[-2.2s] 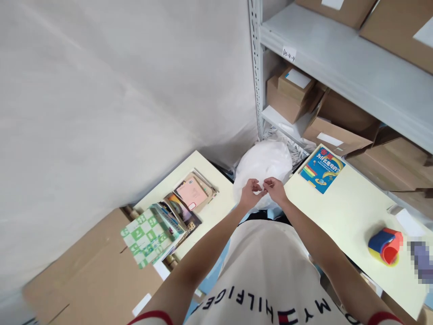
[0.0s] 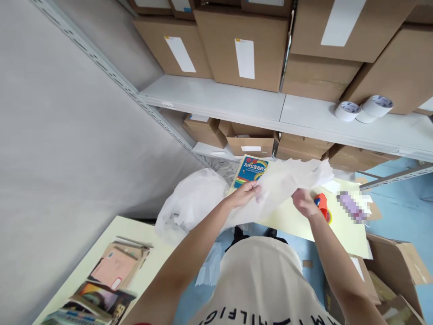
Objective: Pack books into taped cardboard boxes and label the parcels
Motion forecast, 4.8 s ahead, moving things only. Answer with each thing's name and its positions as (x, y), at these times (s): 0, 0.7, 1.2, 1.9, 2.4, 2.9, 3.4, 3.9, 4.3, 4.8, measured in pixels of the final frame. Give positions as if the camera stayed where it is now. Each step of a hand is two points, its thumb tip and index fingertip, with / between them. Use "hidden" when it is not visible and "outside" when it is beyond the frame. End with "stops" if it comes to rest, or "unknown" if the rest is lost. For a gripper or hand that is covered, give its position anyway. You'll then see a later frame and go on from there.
white foam wrapping sheet: (277, 185) (251, 188) (262, 205) (255, 201) (255, 201) (255, 201) (255, 201) (260, 203) (261, 203) (268, 199)
blue picture book: (250, 173) (250, 173) (250, 173) (252, 173) (252, 171) (266, 159) (292, 209) (293, 210) (295, 210) (293, 198)
left hand: (264, 188)/(259, 193) (248, 197)/(248, 206) (254, 216)/(254, 198) (242, 183)/(239, 175) (238, 178)/(239, 174) (250, 170)/(248, 167) (278, 216)/(277, 211) (277, 218)/(281, 210) (281, 220)/(285, 211) (293, 210)/(292, 204)
right hand: (290, 196)/(285, 185) (288, 200)/(287, 198) (284, 207)/(286, 193) (262, 186)/(268, 182) (257, 179)/(260, 176) (274, 174)/(277, 171) (303, 217)/(303, 215) (299, 223)/(307, 216) (305, 219)/(306, 221) (286, 219)/(289, 209)

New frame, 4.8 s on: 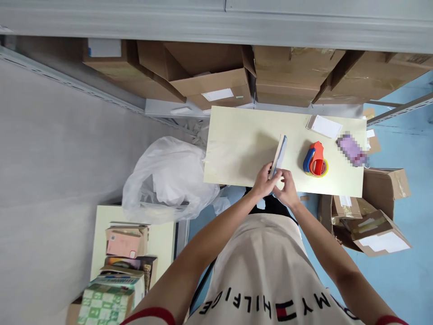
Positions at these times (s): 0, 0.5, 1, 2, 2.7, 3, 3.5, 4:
white foam wrapping sheet: (247, 164) (245, 163) (247, 165) (240, 158) (239, 163) (235, 155) (226, 135) (227, 135)
blue picture book: (278, 158) (261, 163) (262, 164) (246, 154) (242, 161) (239, 154) (229, 132) (230, 132)
left hand: (279, 172)/(279, 165) (243, 169)/(247, 165) (248, 172)/(249, 162) (231, 160)/(238, 159) (228, 176)/(226, 170) (222, 172)/(222, 166) (214, 155)/(213, 146) (215, 155)/(213, 145)
right hand: (271, 183)/(274, 171) (257, 175)/(258, 172) (265, 176)/(270, 169) (237, 170)/(241, 162) (251, 178)/(259, 170) (246, 174)/(254, 165) (239, 155)/(245, 144) (238, 156)/(246, 144)

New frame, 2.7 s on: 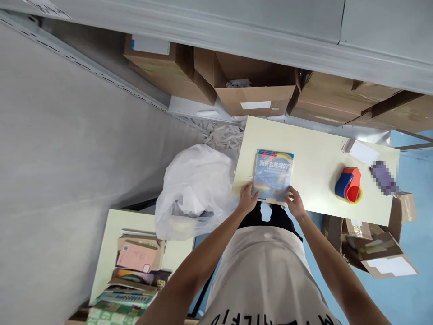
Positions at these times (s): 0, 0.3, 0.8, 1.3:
white foam wrapping sheet: (273, 178) (270, 170) (263, 149) (263, 148)
blue picture book: (273, 175) (271, 168) (263, 145) (264, 144)
left hand: (260, 190)/(255, 183) (253, 185)/(252, 178) (247, 167)/(246, 156) (247, 166)/(245, 156)
right hand: (283, 194)/(288, 186) (278, 190)/(283, 180) (272, 169)/(277, 158) (271, 170)/(277, 157)

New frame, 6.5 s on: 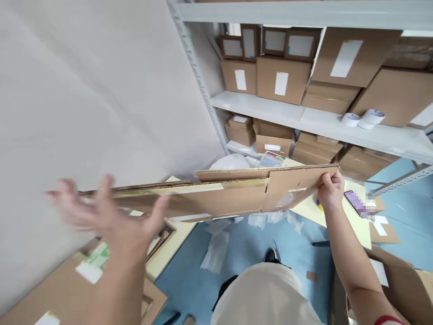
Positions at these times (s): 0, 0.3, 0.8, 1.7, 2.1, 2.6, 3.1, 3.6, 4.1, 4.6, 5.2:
brown cardboard box: (223, 194) (266, 165) (276, 142) (292, 146) (290, 149) (294, 148) (294, 151) (297, 154) (289, 161) (290, 165) (282, 162)
left hand: (174, 197)/(118, 173) (249, 157)/(245, 152) (266, 143)/(261, 144) (288, 150)/(287, 153) (263, 141)/(259, 135) (260, 136)/(256, 141) (274, 142)/(268, 146) (270, 158)/(269, 146) (265, 165)/(261, 151) (264, 170)/(259, 156) (259, 167)/(255, 159)
right hand: (324, 174)/(323, 172) (347, 158)/(346, 158) (342, 145)/(342, 144) (328, 146)/(337, 138) (329, 145)/(337, 137) (340, 148)/(340, 135) (321, 153)/(326, 143) (325, 169)/(322, 160) (322, 167)/(315, 160) (322, 174)/(315, 166) (312, 165)/(306, 158)

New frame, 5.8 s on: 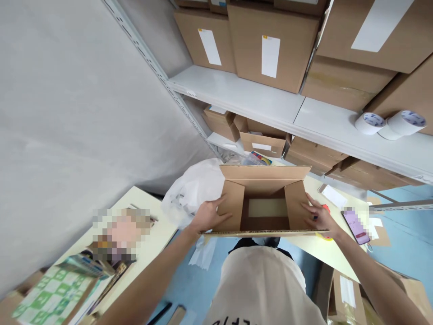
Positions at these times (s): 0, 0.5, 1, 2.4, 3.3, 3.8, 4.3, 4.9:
red and blue tape dispenser: (325, 226) (325, 226) (325, 226) (325, 226) (326, 221) (350, 196) (281, 193) (281, 200)
left hand: (230, 210)/(228, 194) (224, 218)/(227, 202) (225, 216)/(221, 214) (291, 220)/(288, 191) (304, 218)/(302, 191) (277, 207)/(274, 189) (261, 196)/(260, 187) (240, 190)/(237, 193)
right hand: (302, 216)/(298, 202) (306, 213)/(298, 200) (308, 222)/(302, 204) (293, 198)/(287, 182) (309, 228)/(318, 222) (354, 205)/(349, 215) (295, 182)/(303, 189) (293, 190)/(304, 196)

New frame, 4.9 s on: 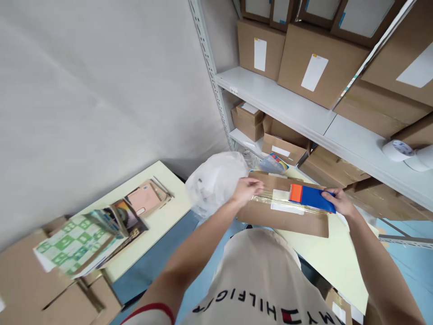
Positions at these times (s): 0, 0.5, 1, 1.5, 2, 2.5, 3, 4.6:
brown cardboard box: (284, 205) (284, 205) (287, 201) (287, 200) (286, 198) (294, 196) (293, 195) (300, 205)
red and blue tape dispenser: (311, 198) (304, 199) (303, 199) (333, 198) (342, 201) (347, 203) (347, 232) (356, 263)
left hand: (267, 184)/(262, 186) (243, 192)/(240, 194) (254, 199)/(247, 179) (266, 214)/(259, 182) (329, 236)/(320, 198) (328, 235)/(323, 204) (331, 222)/(328, 222) unknown
right hand: (319, 193)/(326, 203) (312, 195)/(323, 204) (311, 196)/(324, 205) (334, 198)/(345, 207) unknown

